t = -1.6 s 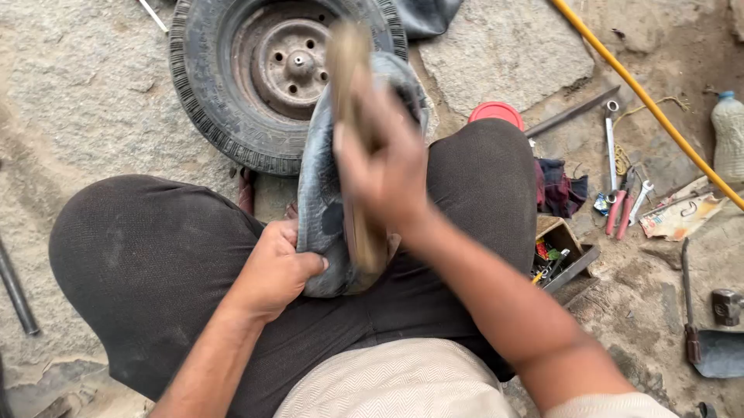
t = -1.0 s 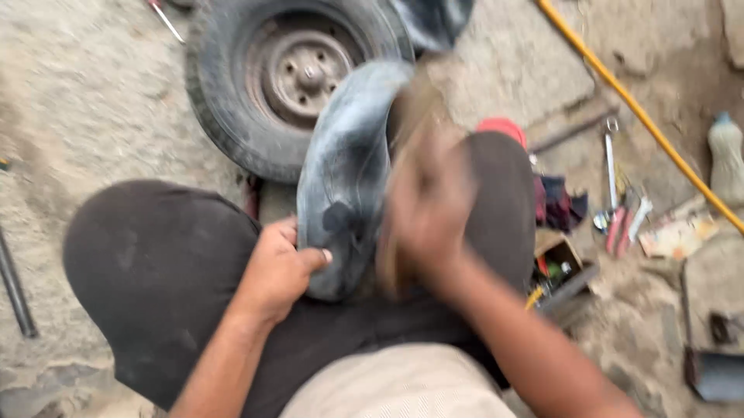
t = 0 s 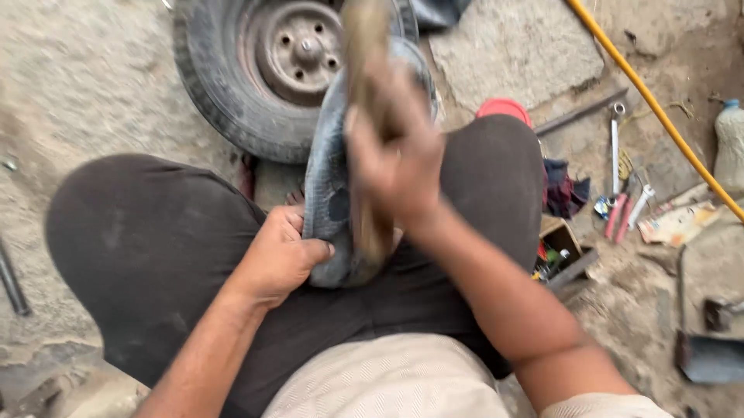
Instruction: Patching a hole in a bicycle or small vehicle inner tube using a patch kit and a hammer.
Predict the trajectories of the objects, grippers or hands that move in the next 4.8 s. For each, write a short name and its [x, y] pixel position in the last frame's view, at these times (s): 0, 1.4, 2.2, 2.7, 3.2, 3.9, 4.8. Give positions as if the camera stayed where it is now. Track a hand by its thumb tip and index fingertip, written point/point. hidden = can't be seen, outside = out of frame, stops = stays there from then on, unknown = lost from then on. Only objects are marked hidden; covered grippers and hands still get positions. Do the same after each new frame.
grey rubber inner tube: [337, 163] [349, 146] [335, 137] [340, 140] [353, 122] [342, 147] [352, 132]
wooden sanding block: [369, 128] [411, 75] [396, 88] [444, 114] [355, 217] [438, 116] [369, 221]
left hand: [334, 249]/[354, 225] [342, 229]/[356, 205] [330, 221]/[341, 208] [322, 220]/[334, 200] [328, 234]/[340, 214] [321, 237]/[334, 210] [320, 247]/[333, 217]
right hand: [364, 115]/[374, 70] [397, 85]/[412, 42] [386, 60]/[407, 13] [439, 83]/[494, 43] [358, 182]/[371, 129] [426, 85]/[478, 42] [360, 239]/[362, 189]

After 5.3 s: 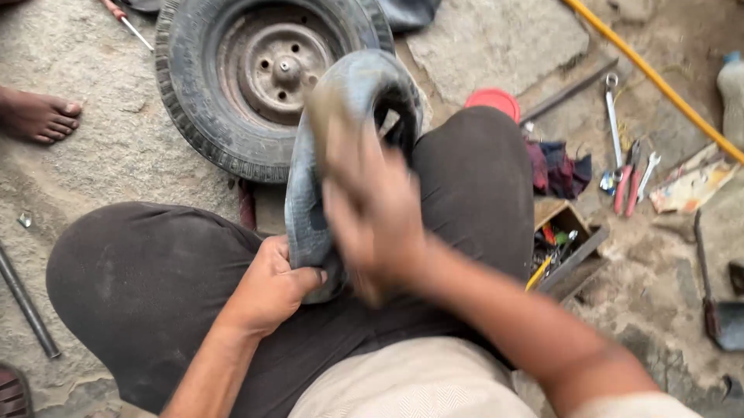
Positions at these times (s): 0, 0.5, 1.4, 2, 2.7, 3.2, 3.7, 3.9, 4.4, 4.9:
grey rubber inner tube: [325, 168] [323, 175] [325, 167] [328, 173] [330, 153] [312, 170] [318, 175] [315, 169] [303, 160] [325, 170]
wooden sanding block: [349, 192] [367, 103] [402, 77] [394, 181] [348, 250] [337, 174] [354, 108] [358, 220] [329, 180] [367, 98]
left hand: [325, 278]/[340, 257] [323, 271]/[333, 239] [314, 259]/[325, 229] [313, 253]/[321, 230] [322, 251]/[329, 233] [316, 250]/[331, 231] [320, 247]/[333, 228] [316, 239]/[325, 210] [313, 241]/[328, 217] [320, 244]/[335, 227]
right hand: [337, 186]/[335, 127] [349, 106]/[359, 47] [377, 89]/[398, 43] [380, 185]/[380, 134] [359, 207]/[356, 186] [325, 187]/[329, 146] [339, 72]/[341, 43] [360, 97]/[384, 50] [315, 117]/[327, 73] [358, 68]/[360, 38]

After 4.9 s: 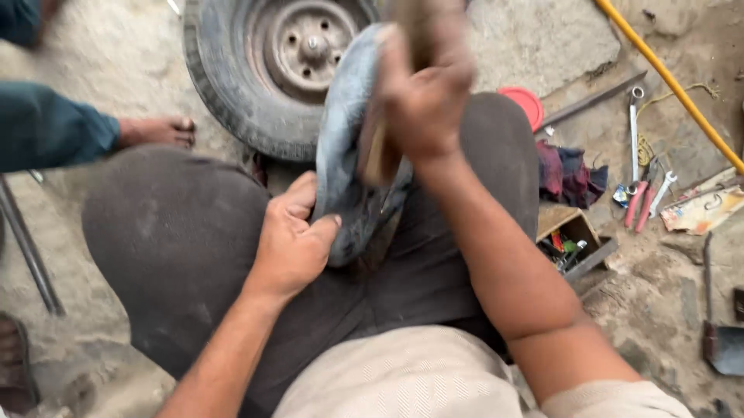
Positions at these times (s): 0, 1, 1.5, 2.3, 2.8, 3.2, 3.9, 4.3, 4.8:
grey rubber inner tube: [346, 142] [361, 123] [344, 146] [335, 139] [352, 141] [352, 139] [329, 141] [321, 142] [348, 145]
wooden sanding block: [398, 70] [368, 215] [376, 117] [366, 116] [420, 62] [429, 82] [370, 121] [360, 120] [408, 78]
left hand: [335, 218]/[352, 202] [328, 219]/[342, 187] [340, 236]/[366, 209] [332, 222]/[346, 200] [330, 220]/[346, 190] [328, 210]/[342, 181] [325, 220]/[347, 178] [327, 221]/[344, 172] [331, 231]/[347, 172]
right hand: [392, 35]/[397, 4] [388, 131]/[407, 86] [366, 125]/[383, 77] [361, 108]/[374, 61] [399, 58]/[401, 70] [410, 55]/[408, 58] [351, 106]/[371, 70] [345, 127]/[365, 85] [408, 38]/[413, 56]

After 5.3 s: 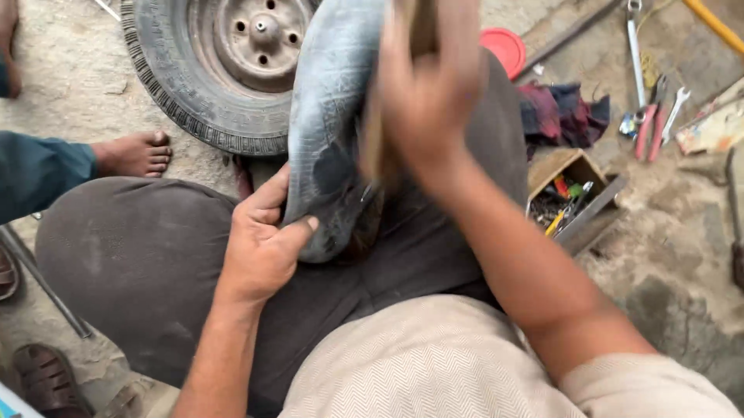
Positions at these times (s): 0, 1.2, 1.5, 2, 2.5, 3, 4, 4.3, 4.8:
grey rubber inner tube: [334, 128] [350, 116] [326, 145] [339, 115] [321, 144] [324, 135] [322, 130] [314, 133] [313, 135]
wooden sanding block: [398, 64] [335, 201] [389, 164] [339, 211] [359, 116] [335, 55] [327, 100] [325, 109] [323, 112]
left hand: [316, 222]/[316, 153] [302, 238]/[324, 215] [313, 232]/[327, 203] [324, 233]/[341, 203] [326, 233]/[345, 202] [317, 205]/[325, 175] [300, 167]/[305, 154] [299, 188]/[305, 168] [301, 183]/[309, 165]
right hand: [394, 18]/[411, 8] [339, 172]/[326, 130] [395, 51]/[414, 24] [331, 226]/[319, 183] [348, 99]/[367, 46] [315, 53]/outside [309, 98]/[297, 28] [307, 115]/[291, 44] [307, 116]/[291, 48]

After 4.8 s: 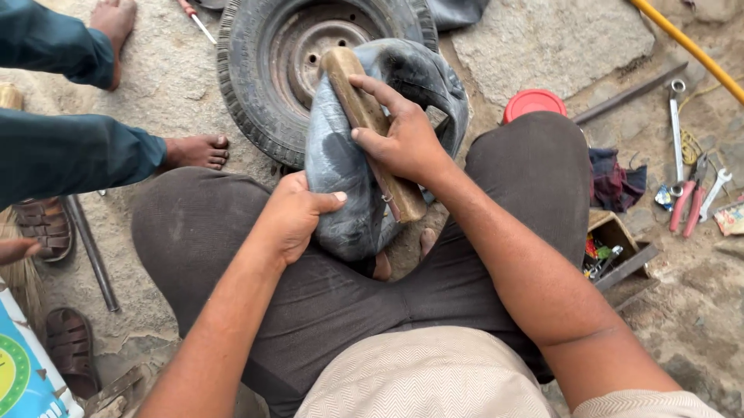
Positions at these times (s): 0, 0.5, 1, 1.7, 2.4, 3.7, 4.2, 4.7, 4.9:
grey rubber inner tube: [360, 153] [363, 151] [372, 143] [392, 145] [370, 138] [379, 139] [376, 147] [366, 145] [383, 143]
wooden sanding block: [372, 134] [462, 64] [464, 79] [498, 68] [428, 91] [485, 67] [414, 203] [406, 130] [473, 84]
left hand: [344, 195]/[352, 180] [347, 192]/[354, 181] [357, 200]/[369, 182] [366, 216]/[382, 196] [367, 224]/[383, 206] [352, 208]/[365, 181] [357, 221]/[370, 195] [363, 224]/[373, 192] [363, 221]/[374, 186]
right hand: [358, 136]/[353, 77] [455, 43]/[446, 48] [455, 57]/[497, 11] [472, 49]/[494, 19] [423, 68]/[439, 37] [457, 71]/[447, 90] [440, 128]/[459, 84] [390, 118]/[393, 89] [461, 70]/[485, 42]

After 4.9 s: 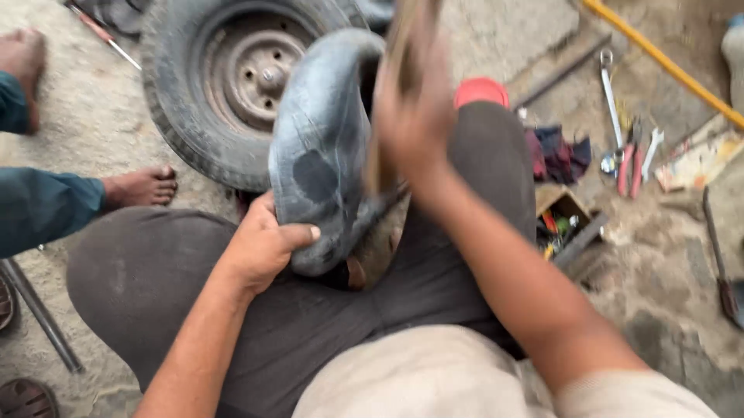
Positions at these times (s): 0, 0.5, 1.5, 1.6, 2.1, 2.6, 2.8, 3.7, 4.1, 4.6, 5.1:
grey rubber inner tube: [325, 151] [323, 151] [328, 151] [326, 150] [317, 150] [323, 158] [324, 156] [334, 143] [341, 150] [336, 157] [329, 151]
wooden sanding block: [401, 81] [394, 130] [399, 70] [364, 198] [332, 183] [343, 84] [438, 60] [401, 58] [404, 70] [391, 165] [355, 193]
left hand: [318, 232]/[325, 195] [306, 221]/[310, 186] [296, 211]/[308, 184] [298, 213]/[307, 186] [301, 216]/[310, 195] [313, 214]/[321, 195] [300, 209]/[312, 164] [314, 213]/[332, 189] [320, 214]/[340, 190] [317, 211]/[334, 192] [324, 217]/[341, 194]
right hand: [386, 69]/[405, 38] [383, 100]/[396, 50] [394, 32]/outside [354, 142]/[368, 88] [315, 164]/[317, 115] [334, 69]/[341, 12] [427, 27]/outside [392, 33]/[393, 43] [394, 53]/[398, 36] [392, 105]/[412, 56] [340, 167]/[343, 127]

